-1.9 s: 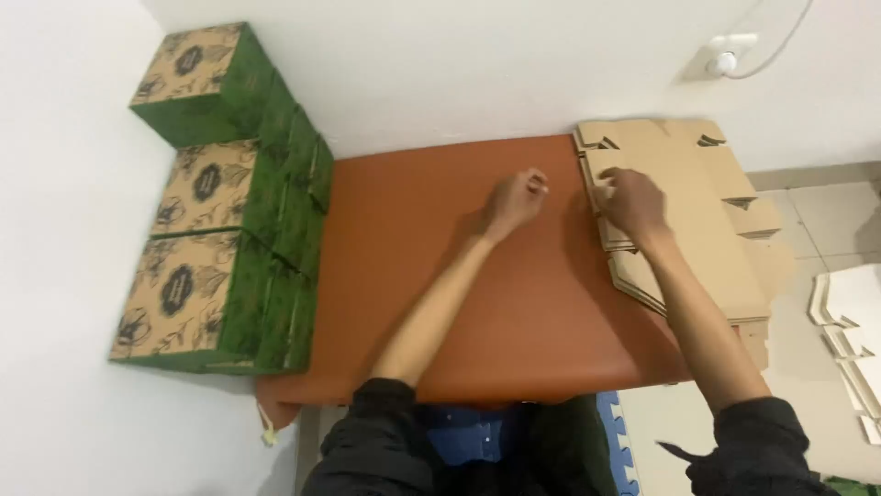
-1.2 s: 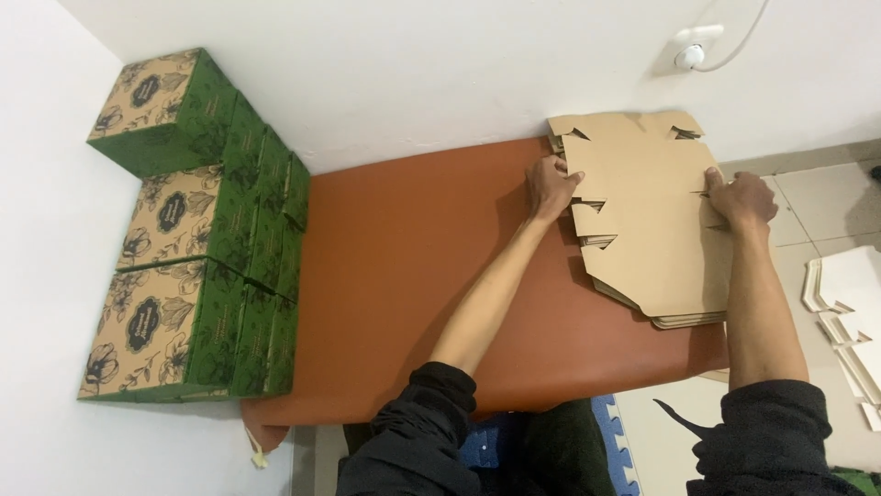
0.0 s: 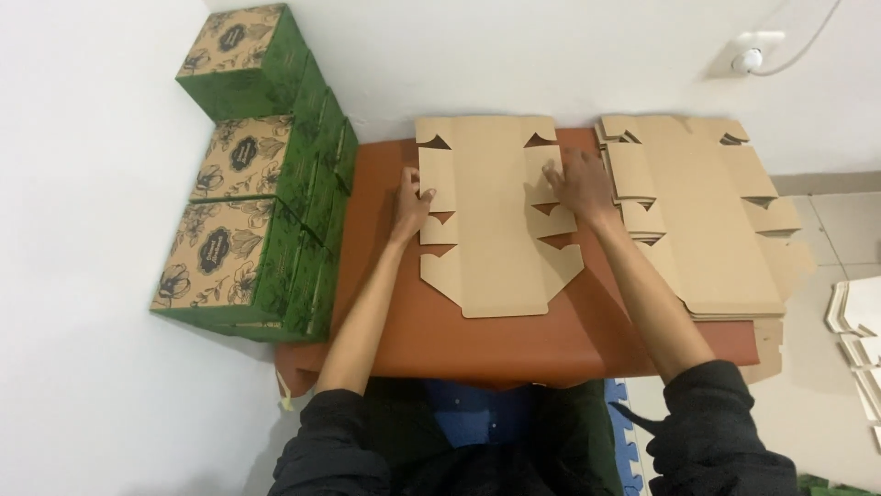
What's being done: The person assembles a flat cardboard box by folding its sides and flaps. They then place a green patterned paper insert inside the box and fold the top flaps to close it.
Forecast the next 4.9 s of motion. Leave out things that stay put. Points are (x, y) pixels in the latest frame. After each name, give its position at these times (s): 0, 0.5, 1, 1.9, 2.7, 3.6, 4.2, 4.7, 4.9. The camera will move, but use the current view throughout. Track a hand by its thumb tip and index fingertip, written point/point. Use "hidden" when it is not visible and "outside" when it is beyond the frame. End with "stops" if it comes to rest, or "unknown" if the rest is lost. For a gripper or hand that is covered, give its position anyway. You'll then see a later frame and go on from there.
left hand: (432, 191)/(422, 175) (441, 201)/(413, 153) (436, 196)/(430, 172) (438, 196)/(431, 180) (440, 196)/(431, 180) (439, 197)/(431, 181) (439, 196)/(430, 181) (439, 198)/(431, 182) (435, 192)/(423, 174)
right hand: (548, 171)/(568, 152) (549, 190)/(560, 153) (558, 178)/(573, 159) (513, 222)/(510, 216) (564, 212)/(558, 212) (512, 251)/(503, 233) (518, 266)/(517, 255) (507, 266)/(519, 259) (496, 260)/(521, 253)

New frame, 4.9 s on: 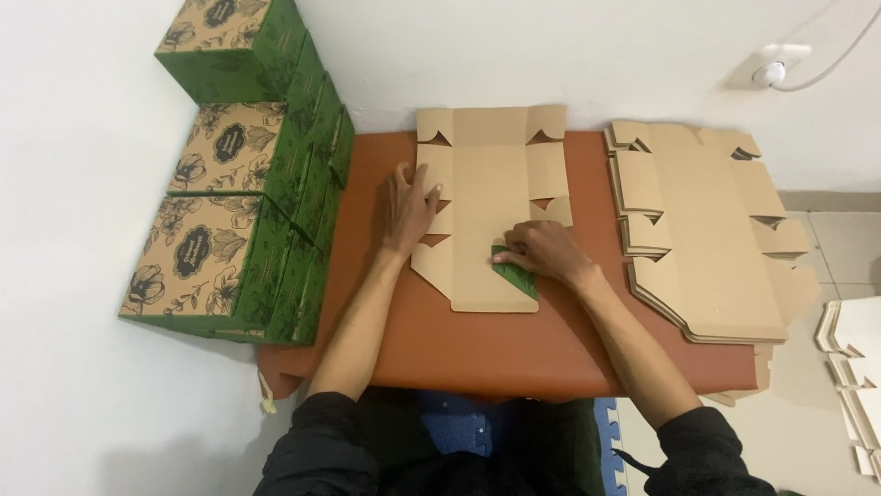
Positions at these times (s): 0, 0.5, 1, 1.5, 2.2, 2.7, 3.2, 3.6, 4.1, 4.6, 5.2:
left hand: (438, 187)/(426, 167) (428, 200)/(422, 221) (442, 214)/(442, 228) (465, 264)/(462, 240) (451, 247)/(451, 229) (450, 279)/(452, 245) (448, 296)/(454, 248) (449, 300)/(455, 247) (474, 267)/(463, 248) (485, 265)/(474, 250) (456, 276)/(450, 263)
right hand: (496, 261)/(522, 255) (489, 236)/(509, 255) (491, 233)/(509, 252) (490, 237)/(507, 250) (478, 256)/(513, 256) (479, 256)/(515, 256) (479, 257)/(513, 257) (479, 256)/(513, 256) (481, 258)/(517, 256) (485, 261)/(502, 244) (525, 256)/(542, 258)

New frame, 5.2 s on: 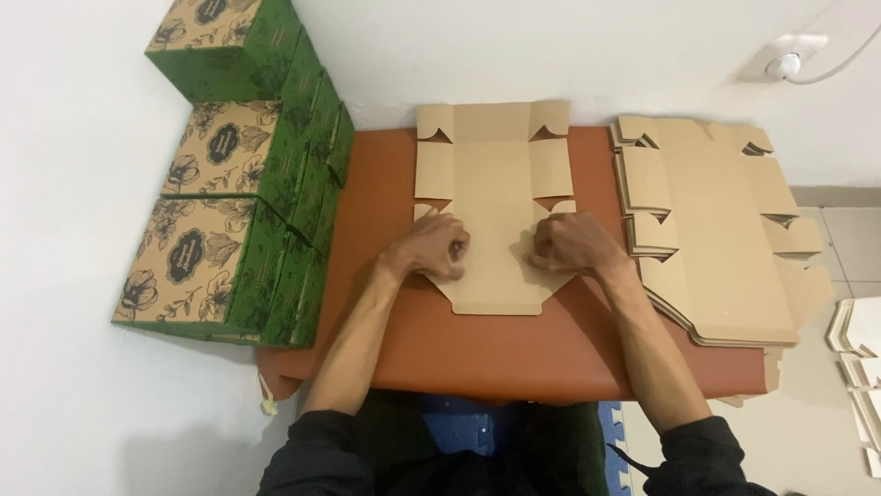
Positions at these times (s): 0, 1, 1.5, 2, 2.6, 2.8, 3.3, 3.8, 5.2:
left hand: (458, 275)/(452, 261) (475, 303)/(469, 271) (476, 303)/(468, 269) (496, 256)/(507, 234) (502, 256)/(512, 194) (498, 257)/(503, 206) (500, 259)/(497, 210) (413, 192)/(413, 202) (459, 212)/(463, 204)
right hand: (529, 254)/(547, 256) (494, 301)/(510, 260) (534, 313)/(516, 266) (525, 225)/(529, 219) (527, 213)/(516, 198) (531, 213)/(526, 210) (527, 221)/(525, 217) (512, 225)/(509, 216) (509, 224)/(495, 219)

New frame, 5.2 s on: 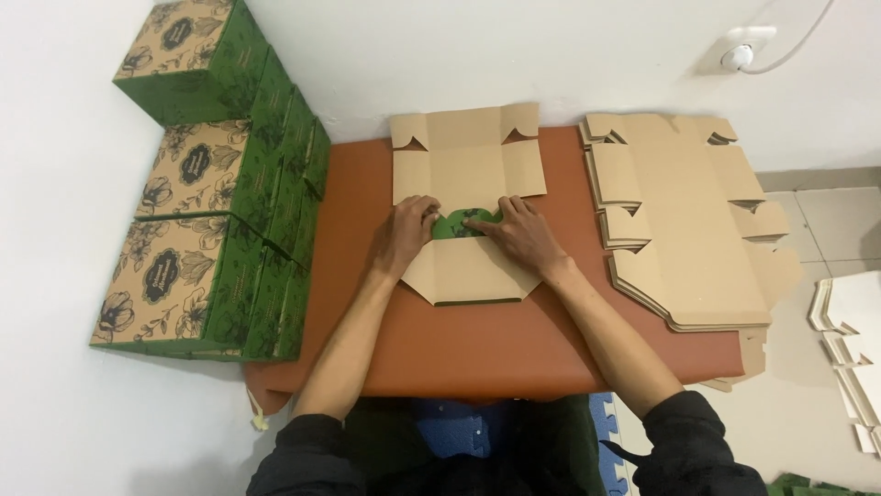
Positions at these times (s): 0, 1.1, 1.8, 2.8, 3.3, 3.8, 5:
die-cut cardboard box blank with green floral print: (468, 204) (469, 205) (469, 205) (469, 205) (470, 204) (473, 210) (485, 227)
left hand: (436, 217)/(438, 209) (434, 233)/(439, 227) (447, 242)/(441, 214) (421, 225)/(427, 211) (412, 227)/(416, 215) (444, 324)/(442, 248) (432, 266)/(435, 230)
right hand: (486, 226)/(473, 222) (486, 228)/(474, 224) (474, 242)/(470, 225) (528, 218)/(513, 207) (506, 237)/(495, 222) (520, 313)/(506, 255) (553, 244)/(550, 249)

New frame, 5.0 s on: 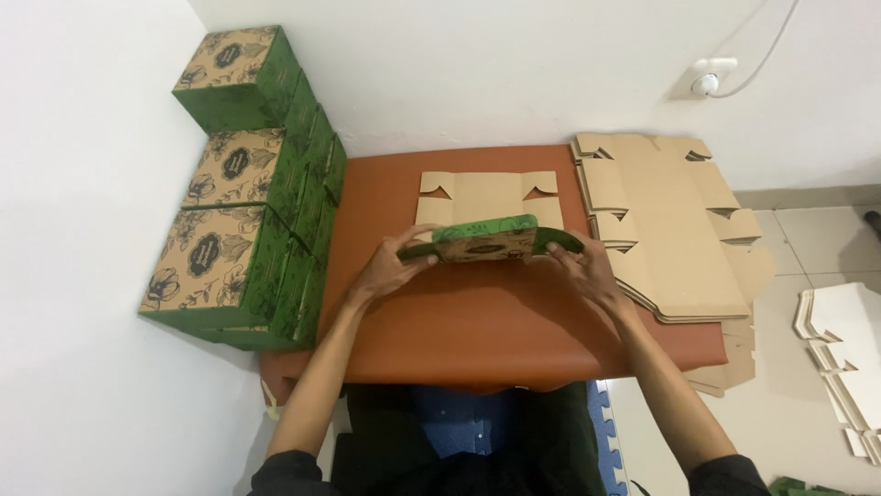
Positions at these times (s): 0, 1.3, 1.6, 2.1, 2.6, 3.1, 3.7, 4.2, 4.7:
die-cut cardboard box blank with green floral print: (487, 227) (482, 198) (482, 197) (482, 202) (483, 201) (482, 203) (479, 204) (483, 204) (487, 207)
left hand: (440, 260)/(442, 228) (448, 198)/(425, 162) (455, 199)/(425, 159) (473, 210)/(467, 185) (471, 182)/(452, 159) (471, 183)/(455, 161) (475, 194)/(455, 166) (464, 217)/(447, 151) (435, 208)/(436, 192)
right hand: (549, 244)/(546, 248) (514, 192)/(544, 156) (506, 200)/(548, 159) (489, 201)/(493, 182) (489, 175)/(500, 152) (493, 176)/(492, 163) (486, 189)/(492, 167) (502, 211)/(502, 162) (523, 203)/(527, 179)

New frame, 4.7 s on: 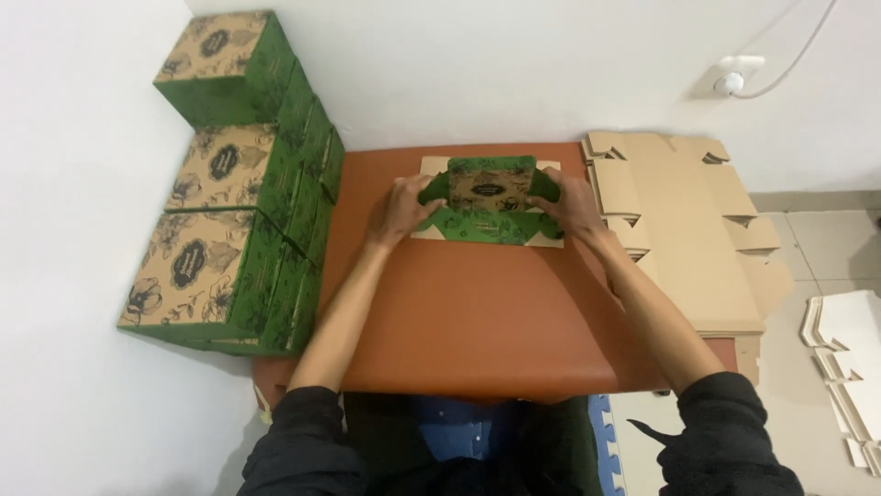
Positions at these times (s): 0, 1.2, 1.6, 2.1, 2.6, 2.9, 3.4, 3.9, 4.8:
die-cut cardboard box blank with green floral print: (490, 205) (487, 217) (488, 217) (487, 217) (490, 224) (494, 240) (492, 236) (485, 223) (483, 221)
left hand: (436, 205)/(437, 189) (496, 245)/(483, 211) (499, 245)/(483, 212) (500, 243)/(491, 216) (509, 256)/(478, 231) (484, 266)/(483, 224) (460, 192)/(481, 185) (475, 211)/(488, 183) (491, 260)/(502, 233)
right hand: (528, 202)/(533, 176) (516, 231)/(499, 218) (489, 211)/(486, 189) (476, 188)/(477, 169) (514, 218)/(523, 200) (510, 279)/(528, 263) (477, 311)/(498, 291) (534, 293)/(552, 271) (509, 288)/(511, 285)

